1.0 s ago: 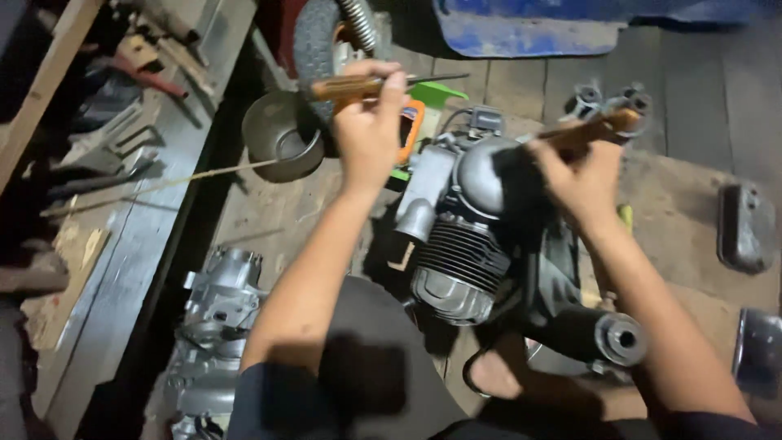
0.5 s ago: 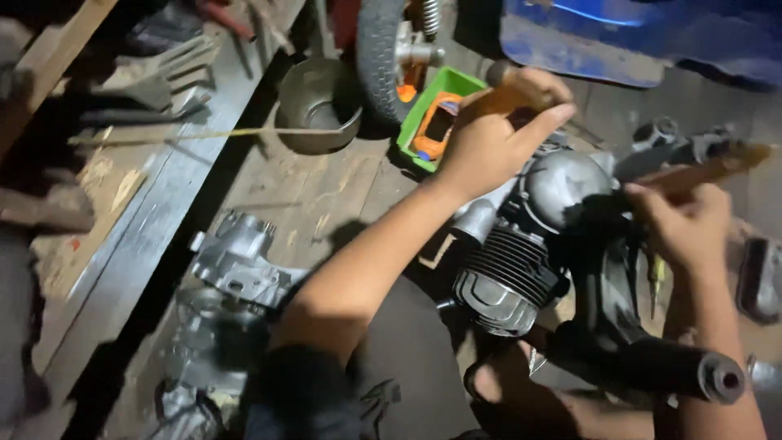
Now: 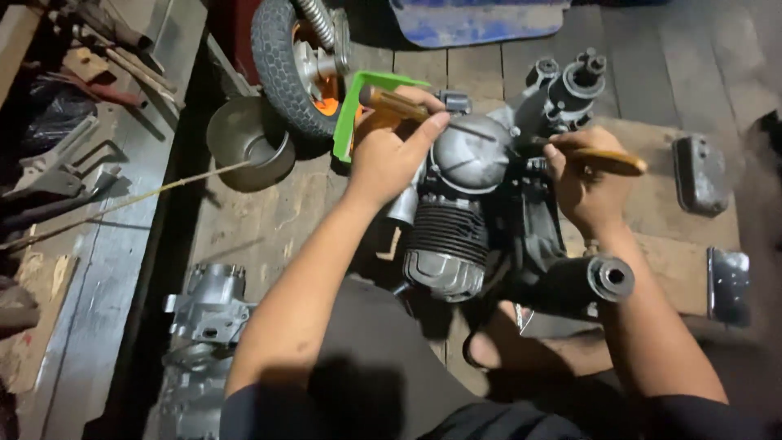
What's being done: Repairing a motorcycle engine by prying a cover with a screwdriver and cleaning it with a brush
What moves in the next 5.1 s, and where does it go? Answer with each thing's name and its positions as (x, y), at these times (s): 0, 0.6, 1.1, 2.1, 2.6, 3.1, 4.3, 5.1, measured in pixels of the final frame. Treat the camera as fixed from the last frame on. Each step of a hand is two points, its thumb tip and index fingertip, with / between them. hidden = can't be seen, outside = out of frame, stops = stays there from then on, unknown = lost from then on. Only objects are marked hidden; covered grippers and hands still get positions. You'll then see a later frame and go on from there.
screwdriver with amber handle and metal cap: (422, 112) (470, 153) (461, 143) (463, 145) (467, 143) (467, 142) (455, 127) (436, 119)
small wooden-handled hammer: (586, 156) (557, 192) (585, 176) (575, 179) (577, 164) (575, 168) (554, 170) (545, 58)
left hand: (445, 114)/(441, 104) (492, 153)/(494, 147) (487, 141)/(489, 137) (487, 145)/(486, 140) (491, 145)/(491, 138) (493, 142)/(493, 137) (480, 132)/(478, 123) (465, 120)/(460, 111)
right hand: (547, 147)/(551, 140) (518, 186)/(522, 184) (542, 172)/(545, 170) (534, 173)/(541, 175) (536, 171)/(542, 174) (532, 172)/(534, 177) (519, 182)/(520, 181) (532, 91)/(544, 86)

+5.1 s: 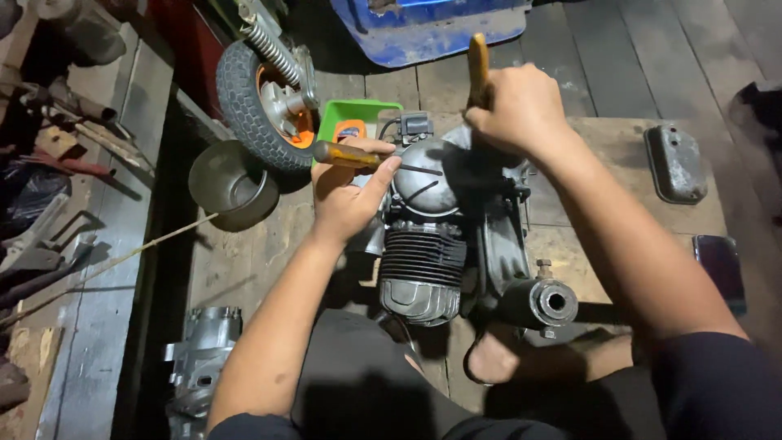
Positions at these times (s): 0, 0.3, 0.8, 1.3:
small wooden-handled hammer: (479, 79) (468, 88) (511, 95) (565, 118)
right hand: (472, 112)/(484, 105) (467, 115)/(470, 111) (483, 115)/(491, 110) (522, 114)/(526, 102)

